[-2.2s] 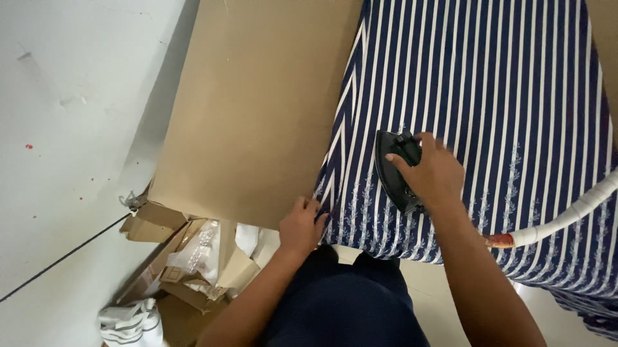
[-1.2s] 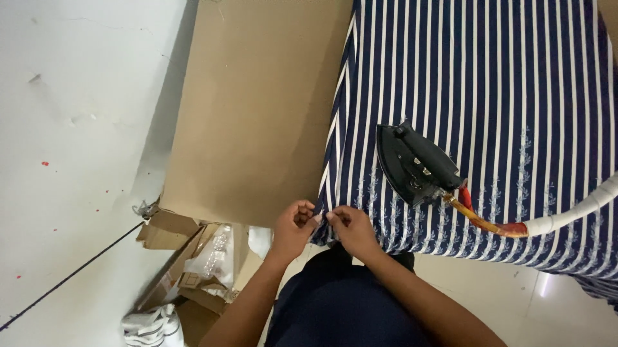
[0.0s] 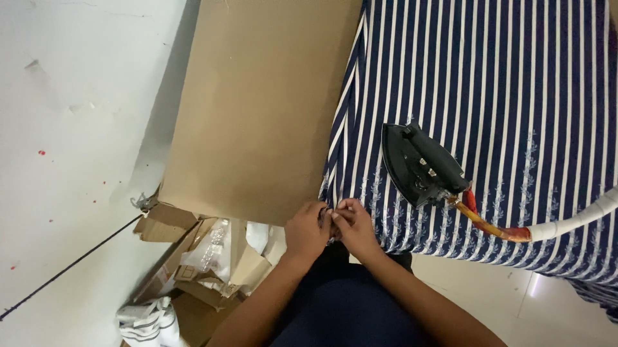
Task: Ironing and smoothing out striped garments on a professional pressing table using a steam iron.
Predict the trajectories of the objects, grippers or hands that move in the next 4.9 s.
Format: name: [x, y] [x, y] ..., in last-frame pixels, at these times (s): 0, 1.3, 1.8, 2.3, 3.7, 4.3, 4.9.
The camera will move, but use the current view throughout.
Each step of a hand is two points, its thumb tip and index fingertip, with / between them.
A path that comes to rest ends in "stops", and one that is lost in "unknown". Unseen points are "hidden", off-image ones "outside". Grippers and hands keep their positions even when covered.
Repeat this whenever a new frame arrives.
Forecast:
black steam iron: [422, 164] [422, 164] [422, 164] [422, 164] [422, 164] [415, 164] [324, 179]
navy and white striped garment: [478, 133] [483, 136] [488, 138] [478, 135] [473, 134] [463, 121] [438, 118]
left hand: [329, 211]/[326, 209] [324, 210]/[326, 208] [325, 208]/[325, 208] [302, 198]/[301, 198] [306, 205]/[301, 208] [301, 204]/[301, 211] [273, 196]/[268, 205]
right hand: [336, 213]/[340, 208] [332, 211]/[332, 208] [326, 218]/[327, 211] [329, 217]/[331, 211] [359, 219]/[360, 219] [411, 154]/[435, 140] [292, 184]/[313, 180]

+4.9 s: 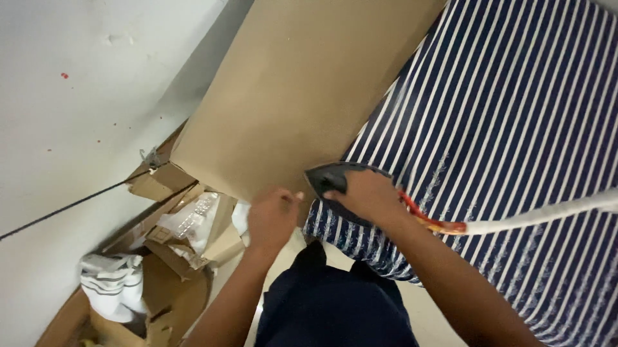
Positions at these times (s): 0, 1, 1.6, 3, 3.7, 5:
black steam iron: [350, 191] [378, 162] [374, 161] [372, 161] [378, 148] [410, 92]
navy and white striped garment: [492, 173] [510, 155] [506, 150] [510, 163] [513, 158] [519, 125]
left hand: [300, 194]/[291, 201] [407, 35]/[410, 38] [413, 48]/[416, 58] [419, 51]/[416, 56] [413, 39]/[414, 24] outside
right hand: [324, 189]/[344, 191] [359, 158]/[369, 150] [359, 154]/[365, 143] [355, 153]/[369, 145] [366, 130]/[381, 127] [406, 61]/[411, 74]

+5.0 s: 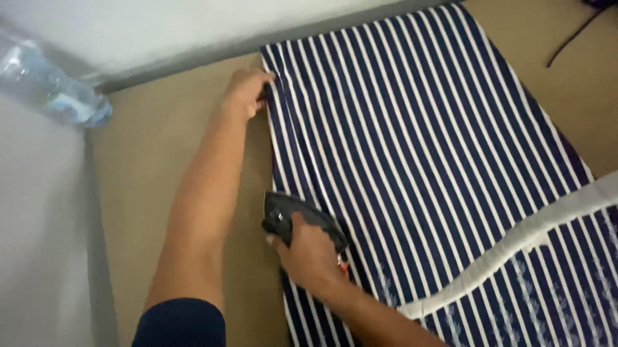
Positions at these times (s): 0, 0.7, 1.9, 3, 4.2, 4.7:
black steam iron: [303, 229] [305, 209] [496, 289] [611, 323] hidden outside
navy and white striped garment: [420, 198] [410, 184] outside outside [523, 181] [444, 158]
left hand: [273, 75]/[271, 74] [256, 55]/[247, 40] outside outside [226, 75]/[194, 73] [236, 333]/[211, 343]
right hand: [270, 237]/[287, 234] [274, 225]/[292, 216] [447, 236]/[451, 217] [532, 284]/[518, 251] outside [615, 202]/[617, 203]

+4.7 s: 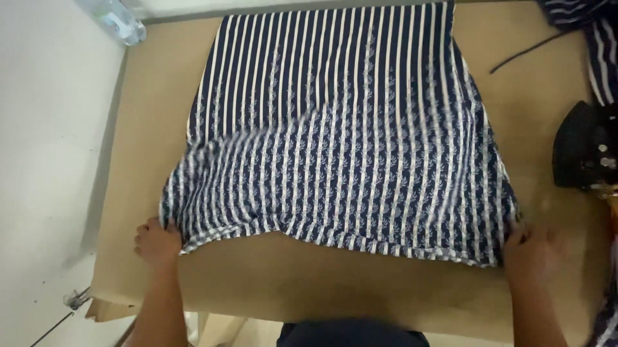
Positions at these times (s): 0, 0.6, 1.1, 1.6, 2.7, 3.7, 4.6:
black steam iron: [591, 147] [591, 147] [591, 147] [591, 147] [399, 86] [539, 214] [362, 257]
navy and white striped garment: [338, 140] [333, 149] [331, 153] [332, 149] [327, 158] stops
left hand: [170, 222]/[155, 223] [166, 255]/[162, 261] [188, 242]/[162, 255] [177, 258]/[179, 259] [377, 272]/[358, 232] [364, 283]/[350, 252] [331, 296]/[320, 266]
right hand: [522, 229]/[528, 231] [555, 253]/[559, 254] [548, 263]/[541, 250] [539, 263]/[543, 271] [380, 92]/[392, 81] [528, 197]/[554, 174] [357, 268]/[368, 250]

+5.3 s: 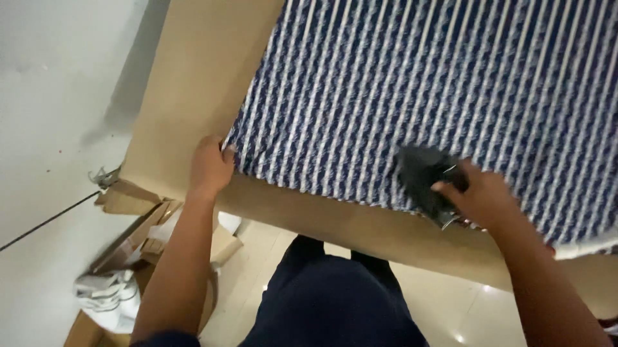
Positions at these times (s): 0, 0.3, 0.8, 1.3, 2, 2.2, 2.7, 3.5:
black steam iron: [435, 183] [418, 177] [348, 168] [389, 172] [309, 142] [338, 87] outside [221, 85]
navy and white striped garment: [435, 101] [415, 118] [411, 111] [411, 111] [402, 96] [395, 87] [373, 72] [365, 70]
left hand: [230, 146]/[225, 147] [214, 148]/[208, 146] [201, 145]/[194, 145] [196, 149]/[190, 149] [197, 150]/[190, 150] [198, 153]/[195, 153] [209, 163]/[205, 158] [198, 157]/[188, 150]
right hand: [438, 184]/[453, 169] [412, 169]/[425, 157] [335, 168]/[357, 158] [373, 167]/[401, 160] [292, 140]/[318, 132] [323, 69]/[349, 73] outside [188, 76]/[220, 72]

